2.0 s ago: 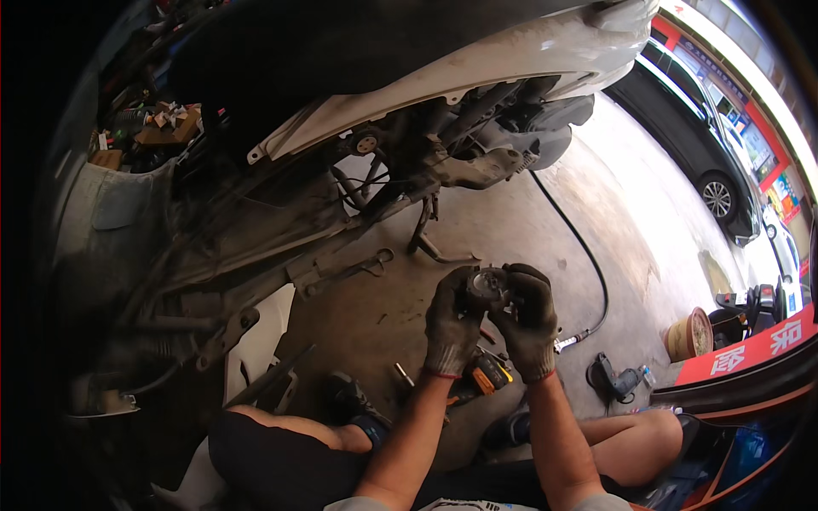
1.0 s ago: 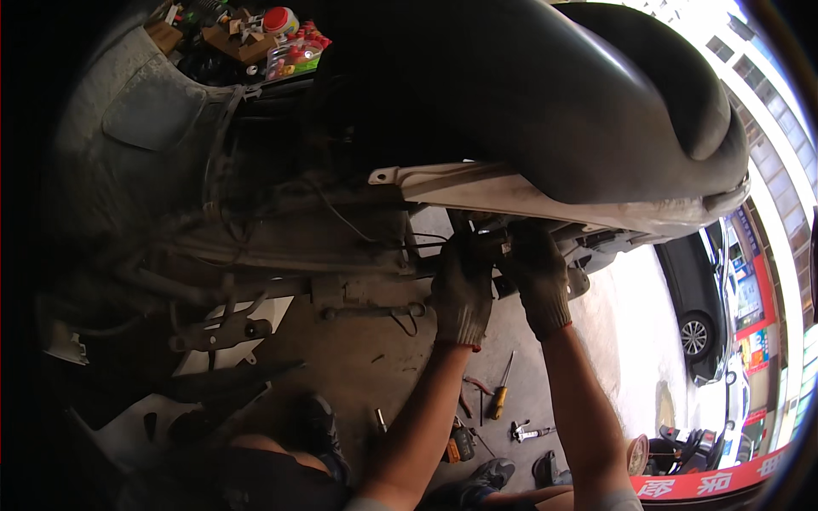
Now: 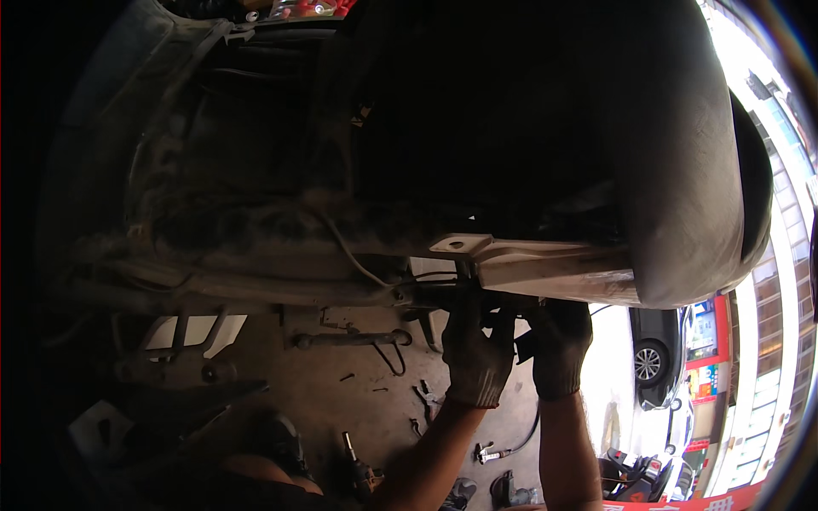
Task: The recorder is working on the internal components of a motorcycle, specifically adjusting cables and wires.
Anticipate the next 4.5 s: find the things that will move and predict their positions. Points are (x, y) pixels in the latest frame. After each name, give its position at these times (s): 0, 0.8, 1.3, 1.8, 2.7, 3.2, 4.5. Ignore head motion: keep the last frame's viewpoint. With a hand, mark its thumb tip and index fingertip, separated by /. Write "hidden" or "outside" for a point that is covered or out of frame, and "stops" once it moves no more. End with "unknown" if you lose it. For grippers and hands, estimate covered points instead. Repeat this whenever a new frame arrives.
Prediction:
metal carburetor: (506, 308) (507, 309) (510, 307) (523, 295) stops
left hand: (512, 304)/(490, 288) (507, 307)/(477, 273) (508, 308)/(484, 275) (502, 291)/(496, 274) (503, 292)/(495, 271) (509, 293)/(497, 269) (475, 275)/(486, 255)
right hand: (537, 302)/(541, 290) (527, 307)/(532, 299) (534, 303)/(538, 298) (535, 302)/(534, 284) (532, 294)/(535, 277) (541, 285)/(545, 273) (526, 289)/(546, 286)

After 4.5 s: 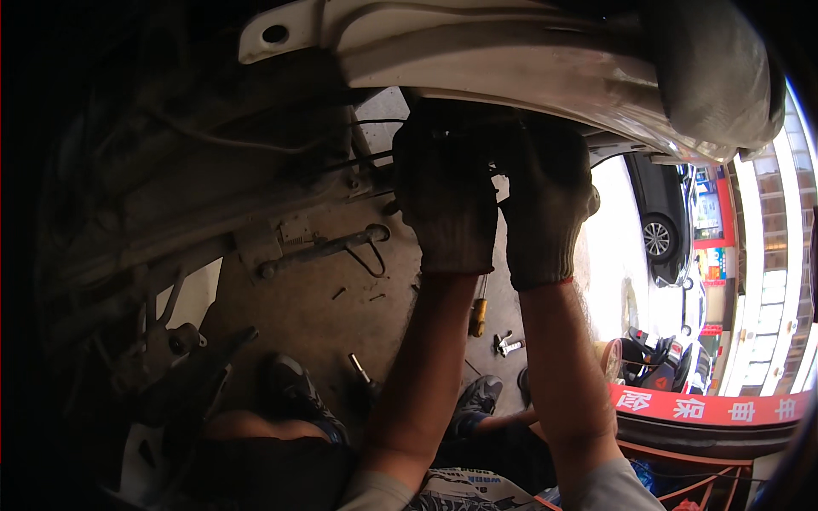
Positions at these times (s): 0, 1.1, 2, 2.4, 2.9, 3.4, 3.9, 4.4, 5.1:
metal carburetor: (488, 147) (488, 140) (489, 138) (504, 150) (463, 103) (437, 91) (436, 92) (417, 84) (417, 85)
thin dark screwdriver shaft: hidden (464, 326) (464, 326) (464, 326) (464, 326) (464, 326) hidden hidden (481, 310)
left hand: (430, 135)/(440, 110) (422, 135)/(438, 103) (427, 134)/(435, 105) (480, 128)/(460, 113) (479, 114)/(451, 102) (450, 108)/(421, 104) (439, 109)/(415, 87) (419, 98)/(400, 90) (420, 108)/(390, 92)
right hand: (498, 139)/(525, 134) (490, 132)/(504, 127) (512, 124)/(509, 128) (559, 173)/(544, 163) (492, 327)/(488, 326) (466, 326)/(468, 326) (457, 311)/(456, 318) (442, 309)/(444, 288) (461, 292)/(444, 281)

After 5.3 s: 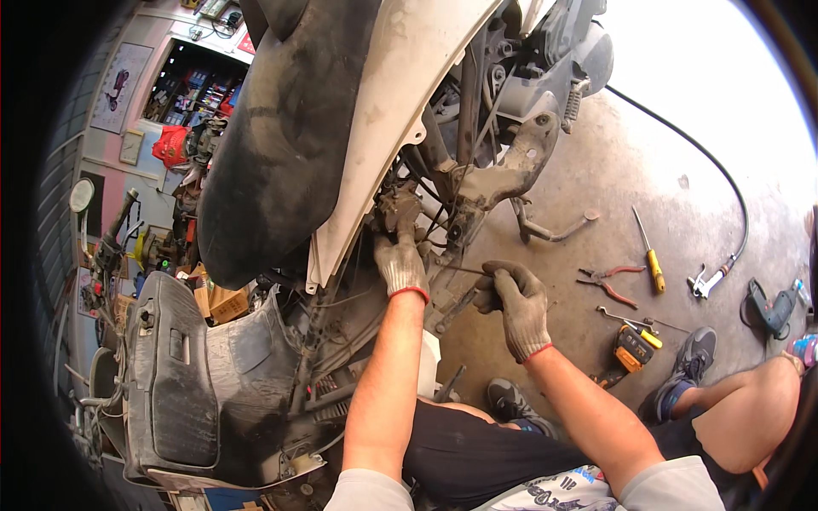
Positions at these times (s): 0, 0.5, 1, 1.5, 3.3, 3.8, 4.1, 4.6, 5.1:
thin dark screwdriver shaft: (463, 270) (446, 247) (440, 247) (440, 250) (451, 258) stops
left hand: (402, 216)/(404, 217) (404, 213)/(420, 226) (403, 215)/(420, 225) (402, 214)/(420, 220) (407, 210)/(427, 221) stops
right hand: (497, 276)/(487, 270) (469, 262)/(462, 252) (464, 263)/(456, 256) (456, 274)/(457, 263) (477, 255)/(458, 263) (462, 256)/(451, 267) (468, 264)/(469, 257) (463, 264)/(464, 267) (476, 257)/(459, 268)

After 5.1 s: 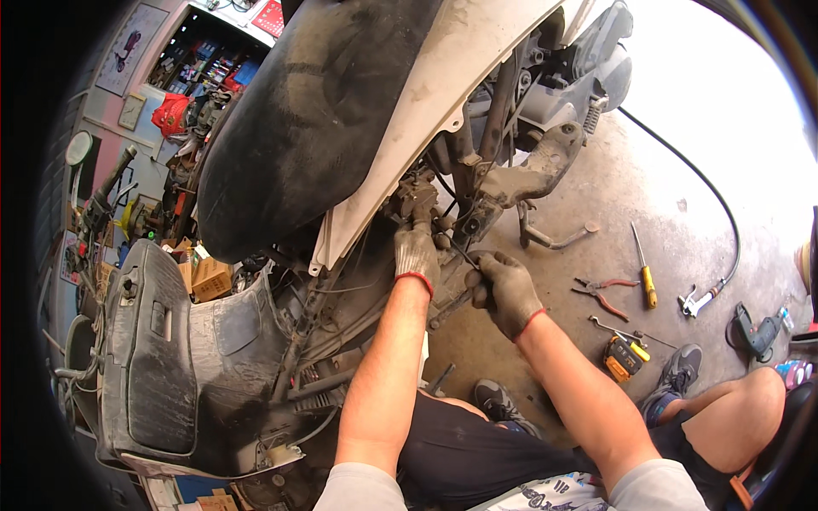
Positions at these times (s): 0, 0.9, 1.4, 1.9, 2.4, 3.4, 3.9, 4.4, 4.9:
right hand: (484, 254)/(467, 264) (481, 261)/(483, 257) (474, 258)/(473, 256) (466, 261)/(457, 262) (474, 260)/(471, 260) (471, 260)/(473, 252) (468, 264)/(475, 254) (485, 260)/(488, 257) (479, 257)/(473, 256)

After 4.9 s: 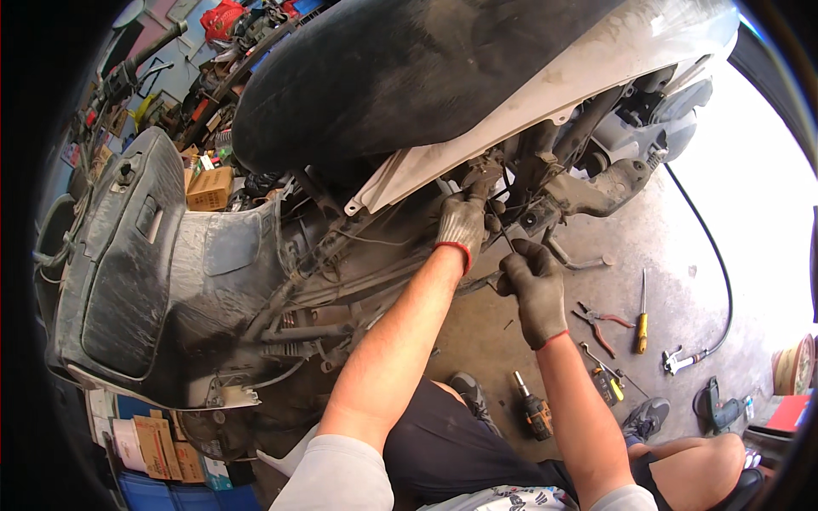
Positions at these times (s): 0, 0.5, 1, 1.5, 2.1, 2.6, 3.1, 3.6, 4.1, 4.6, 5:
thin dark screwdriver shaft: (506, 238) (504, 234) (503, 234) (505, 236) (501, 235) (501, 235) (507, 228) (507, 206) (509, 206) (510, 209) (513, 220)
left hand: (485, 175)/(496, 199) (484, 176)/(493, 200) (477, 171)/(489, 201) (482, 172)/(491, 198) (481, 173)/(490, 200) (480, 176)/(491, 197) (476, 174)/(486, 194) (483, 176)/(496, 200) (481, 174)/(495, 185) (482, 177)/(493, 168) (487, 180)/(494, 169)
right hand: (517, 252)/(509, 248) (523, 250)/(513, 254) (515, 251)/(520, 243) (522, 252)/(527, 246) (524, 245)/(509, 246) (516, 247)/(502, 249) (520, 263)/(511, 270) (530, 241)/(532, 239) (534, 236)/(536, 233) (528, 228)/(517, 237) (534, 234)/(528, 232)

